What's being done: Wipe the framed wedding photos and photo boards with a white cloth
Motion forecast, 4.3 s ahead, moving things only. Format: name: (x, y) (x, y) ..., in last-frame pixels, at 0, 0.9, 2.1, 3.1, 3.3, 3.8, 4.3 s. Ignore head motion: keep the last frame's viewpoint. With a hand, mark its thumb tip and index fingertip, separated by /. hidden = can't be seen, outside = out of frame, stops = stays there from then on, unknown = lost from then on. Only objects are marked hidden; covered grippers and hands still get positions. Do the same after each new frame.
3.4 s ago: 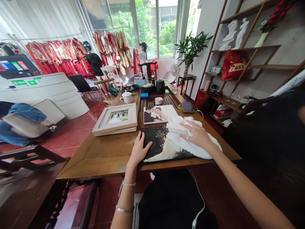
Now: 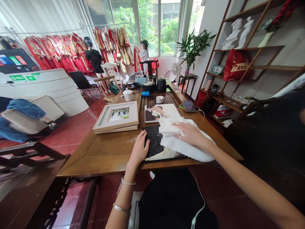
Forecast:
white cloth: (184, 138) (198, 153) (176, 139) (176, 140) (168, 136) (173, 147) (164, 133)
right hand: (175, 135)/(172, 125) (189, 146)/(181, 141) (170, 138)/(162, 127) (180, 140)/(172, 146) (168, 134)/(164, 140) (164, 161)/(164, 149) (154, 135)/(156, 117)

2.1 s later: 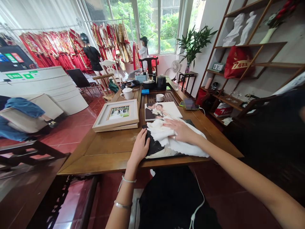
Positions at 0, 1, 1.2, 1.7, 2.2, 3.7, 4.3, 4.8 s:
white cloth: (176, 137) (176, 138) (168, 134) (173, 145) (164, 131) (162, 153) (198, 143) (186, 134)
right hand: (170, 136)/(162, 125) (181, 138)/(172, 144) (168, 132)/(165, 138) (165, 159)/(165, 147) (154, 133)/(156, 115) (153, 152)/(145, 133) (189, 137)/(185, 126) (181, 127)/(177, 119)

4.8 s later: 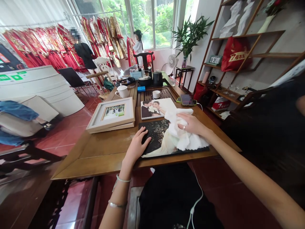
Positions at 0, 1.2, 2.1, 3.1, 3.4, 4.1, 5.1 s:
white cloth: (184, 130) (191, 153) (183, 152) (180, 148) (189, 147) (177, 148) (176, 147)
right hand: (178, 124)/(174, 116) (182, 151)/(173, 139) (173, 150)/(166, 137) (166, 145)/(160, 133) (179, 145)/(171, 133) (163, 146)/(157, 133) (161, 144)/(157, 131)

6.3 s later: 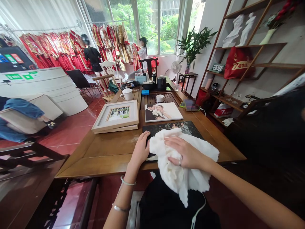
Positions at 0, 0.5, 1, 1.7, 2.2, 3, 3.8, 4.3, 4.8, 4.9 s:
white cloth: (183, 162) (186, 133) (176, 156) (164, 146) (183, 162) (200, 146) (188, 136) (200, 154) (186, 136) (185, 140)
left hand: (149, 141)/(152, 134) (149, 139)/(152, 133) (150, 142)/(154, 134) (142, 132)/(145, 132) (150, 133)/(149, 128) (151, 137)/(150, 131) stops
right hand: (169, 158)/(163, 145) (172, 125)/(171, 119) (166, 165)/(158, 144) (149, 144)/(148, 135) (169, 161)/(163, 146) (189, 143)/(184, 130) (176, 132)/(173, 121) (188, 152)/(181, 136) (172, 131)/(171, 120) (169, 137)/(167, 125)

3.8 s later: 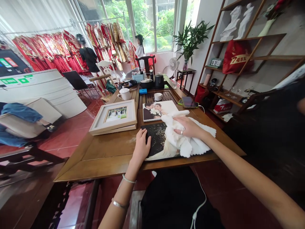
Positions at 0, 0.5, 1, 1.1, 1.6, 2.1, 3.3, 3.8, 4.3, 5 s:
white cloth: (187, 134) (198, 151) (185, 134) (184, 139) (197, 145) (183, 135) (180, 156) (184, 135) (180, 156) (179, 136)
right hand: (174, 130)/(171, 120) (187, 150)/(180, 134) (170, 130)/(169, 119) (167, 136)/(165, 124) (185, 143)/(179, 129) (170, 132)/(167, 122) (171, 157)/(160, 144) (172, 132)/(168, 121) (168, 156)/(159, 143) (162, 130)/(161, 122)

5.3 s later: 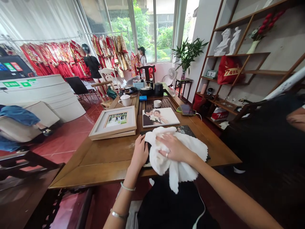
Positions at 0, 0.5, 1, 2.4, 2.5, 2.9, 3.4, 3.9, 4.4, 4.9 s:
white cloth: (175, 155) (177, 144) (168, 151) (184, 162) (193, 157) (189, 137) (196, 161) (191, 137) (196, 156) (188, 142)
right hand: (159, 151)/(154, 138) (162, 138)/(160, 131) (154, 151)/(148, 140) (169, 158)/(164, 145) (177, 151)/(173, 139) (175, 131)/(172, 124) (186, 162)/(180, 151) (179, 132)/(176, 125) (184, 153)/(179, 142) (175, 139)/(171, 131)

